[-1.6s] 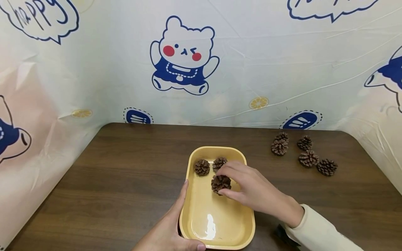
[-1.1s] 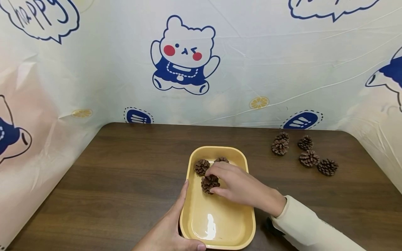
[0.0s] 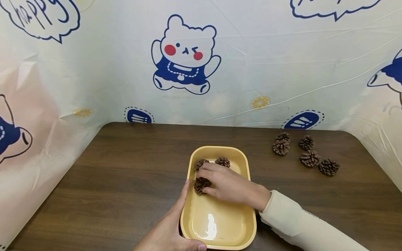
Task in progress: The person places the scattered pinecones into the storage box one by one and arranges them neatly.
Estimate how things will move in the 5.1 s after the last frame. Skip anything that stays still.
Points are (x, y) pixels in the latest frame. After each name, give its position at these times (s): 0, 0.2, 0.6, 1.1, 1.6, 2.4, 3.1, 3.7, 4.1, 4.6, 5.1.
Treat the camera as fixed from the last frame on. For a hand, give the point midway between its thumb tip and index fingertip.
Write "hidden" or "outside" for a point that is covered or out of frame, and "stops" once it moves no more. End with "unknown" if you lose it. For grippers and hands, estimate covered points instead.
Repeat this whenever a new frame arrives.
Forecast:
right hand: (192, 185) (191, 184) (191, 183) (192, 183) (192, 183) (195, 183) (205, 176) (224, 167) (244, 162) (275, 159) (300, 156)

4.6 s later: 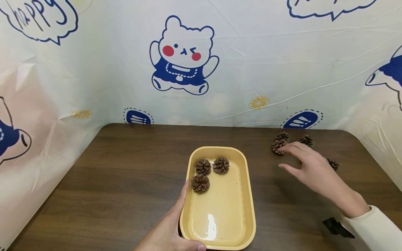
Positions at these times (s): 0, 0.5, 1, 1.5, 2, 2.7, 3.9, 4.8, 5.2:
dark brown pinecone: (334, 165) (334, 165) (334, 165) (334, 165) (328, 166) (328, 165) (334, 161) (320, 156) (308, 156)
right hand: (274, 159) (299, 156) (316, 158) (322, 159) (323, 162) (324, 163) (324, 158) (312, 155) (301, 156)

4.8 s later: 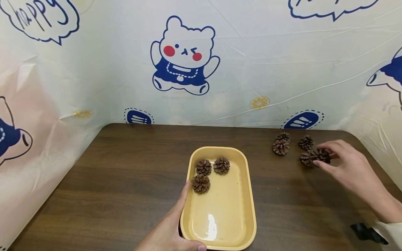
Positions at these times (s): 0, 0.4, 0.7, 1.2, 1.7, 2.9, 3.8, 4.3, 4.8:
dark brown pinecone: (321, 157) (309, 156) (298, 157) (281, 162) (264, 165) (229, 179) (224, 182) stops
right hand: (312, 155) (301, 156) (291, 157) (274, 161) (256, 165) (222, 178) (218, 181) stops

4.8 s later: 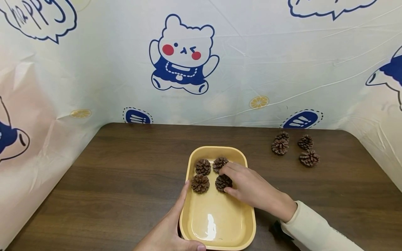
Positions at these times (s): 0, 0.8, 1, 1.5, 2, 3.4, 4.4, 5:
right hand: (216, 183) (217, 181) (217, 180) (218, 181) (219, 179) (250, 160) (286, 150) (298, 151)

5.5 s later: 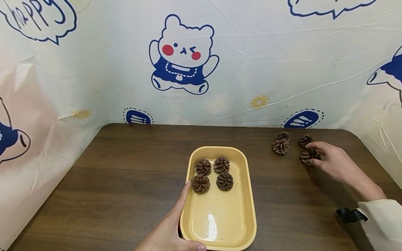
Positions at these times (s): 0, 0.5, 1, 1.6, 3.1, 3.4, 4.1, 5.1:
wide brown pinecone: (309, 158) (310, 158) (309, 158) (306, 157) (278, 160) (264, 168) (231, 184) (207, 202)
right hand: (303, 153) (306, 154) (307, 155) (302, 155) (274, 160) (257, 167) (224, 187) (199, 203)

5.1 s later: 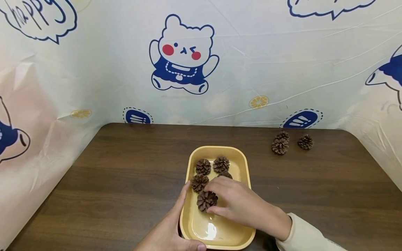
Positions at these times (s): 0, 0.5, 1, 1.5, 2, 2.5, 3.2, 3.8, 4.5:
wide brown pinecone: (207, 201) (200, 204) (199, 203) (199, 200) stops
right hand: (199, 202) (192, 204) (191, 204) (191, 200) (192, 199) (192, 199) (195, 198) (204, 191) (233, 169)

